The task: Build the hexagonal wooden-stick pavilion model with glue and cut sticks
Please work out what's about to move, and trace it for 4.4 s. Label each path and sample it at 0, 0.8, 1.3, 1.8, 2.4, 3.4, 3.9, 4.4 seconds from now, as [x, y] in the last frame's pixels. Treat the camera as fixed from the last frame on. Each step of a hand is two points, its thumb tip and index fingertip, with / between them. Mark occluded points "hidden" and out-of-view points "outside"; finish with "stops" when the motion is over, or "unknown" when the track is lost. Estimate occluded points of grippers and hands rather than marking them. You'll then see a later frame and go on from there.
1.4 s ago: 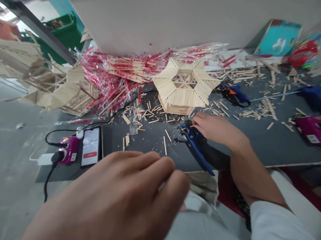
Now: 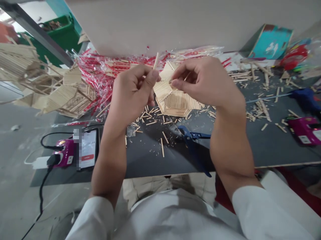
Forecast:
long wooden stick: [154, 69] [162, 106] [162, 106] [163, 107] [163, 104] hidden hidden hidden
left hand: [165, 68]/[160, 82] [161, 109]/[163, 113] [163, 110]/[166, 114] [164, 109]/[167, 114] [165, 107]/[166, 115] [162, 106]/[161, 113] [164, 103]/[163, 110] [150, 116]/[149, 124]
right hand: [173, 85]/[172, 84] [169, 96]/[168, 97] [168, 94]/[165, 99] [165, 97]/[164, 100] [163, 100]/[165, 99] [164, 99]/[168, 98] [161, 97]/[166, 97] [168, 100]/[176, 105]

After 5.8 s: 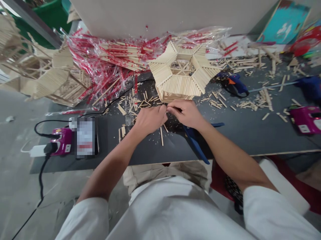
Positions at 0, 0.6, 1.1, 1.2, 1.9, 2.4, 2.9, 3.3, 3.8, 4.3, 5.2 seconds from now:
blue cutting pliers: [195, 138] [195, 138] [195, 138] [195, 138] [195, 138] [195, 138] [192, 132] [193, 127] [187, 125] [182, 123] [179, 121]
left hand: [162, 113]/[160, 113] [164, 114]/[162, 114] [164, 114]/[163, 113] [164, 114]/[163, 114] [163, 116]/[161, 116] [162, 114]/[163, 113] [160, 110]/[162, 109] [162, 112]/[164, 111] [165, 113]/[165, 118] [166, 115]/[166, 119] [165, 117]/[169, 113]
right hand: [168, 110]/[167, 112] [168, 109]/[167, 113] [168, 109]/[168, 112] [168, 108]/[168, 112] [166, 112]/[167, 115] [175, 109]/[173, 113] [194, 146]/[204, 122] [200, 137]/[197, 129] [187, 134]/[182, 127] [183, 135]/[180, 124] [183, 132]/[182, 134]

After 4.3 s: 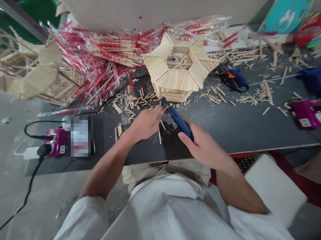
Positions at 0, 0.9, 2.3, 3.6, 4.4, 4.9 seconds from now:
blue cutting pliers: [179, 121] [176, 118] [183, 122] [182, 130] stops
long wooden stick: [164, 110] [165, 110] [163, 110] [155, 121] stops
left hand: [162, 113]/[163, 116] [161, 114]/[166, 110] [160, 116]/[158, 117] [158, 108]/[159, 110] [146, 101]/[146, 103] unknown
right hand: [181, 132]/[177, 121] [180, 130]/[180, 131] [185, 132]/[190, 129] [198, 74]/[201, 78] [195, 91]/[198, 80] [195, 92]/[197, 83]

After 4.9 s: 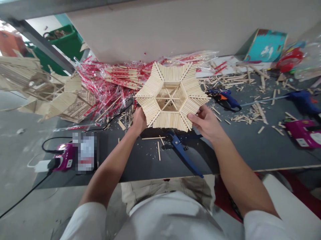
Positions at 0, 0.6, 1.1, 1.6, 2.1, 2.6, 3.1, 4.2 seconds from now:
hexagonal wooden-stick pavilion model: [171, 98] [175, 94] [179, 85] [175, 79] [174, 80] [175, 79] [173, 81] [174, 77]
right hand: [188, 115]/[191, 107] [192, 101]/[190, 104] [201, 70]/[198, 77] [200, 64]/[197, 69] [198, 61]/[194, 66] [197, 64]/[194, 67] [196, 62]/[194, 68] [200, 64]/[200, 69]

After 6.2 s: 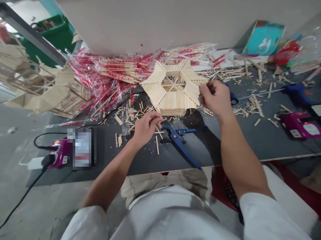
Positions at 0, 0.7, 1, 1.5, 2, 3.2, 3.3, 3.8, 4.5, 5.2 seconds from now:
left hand: [158, 118]/[160, 118] [157, 117]/[158, 116] [159, 118]/[160, 118] [162, 120]/[162, 120] [160, 117]/[160, 117] [156, 112]/[153, 113] [157, 113]/[155, 113] [163, 121]/[161, 117] [162, 121]/[161, 117] [164, 122]/[164, 119]
right hand: [199, 84]/[200, 90] [231, 74]/[228, 85] unknown

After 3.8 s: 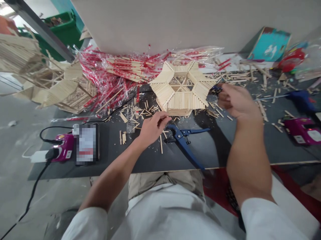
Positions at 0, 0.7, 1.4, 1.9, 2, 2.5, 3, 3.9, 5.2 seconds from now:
right hand: [216, 86]/[220, 88] [200, 94]/[204, 92] [261, 74]/[257, 78] [252, 71]/[242, 76] [240, 76]/[231, 77] [217, 106]/[213, 101] [222, 94]/[221, 96] [212, 87]/[209, 84] [172, 120]/[169, 119]

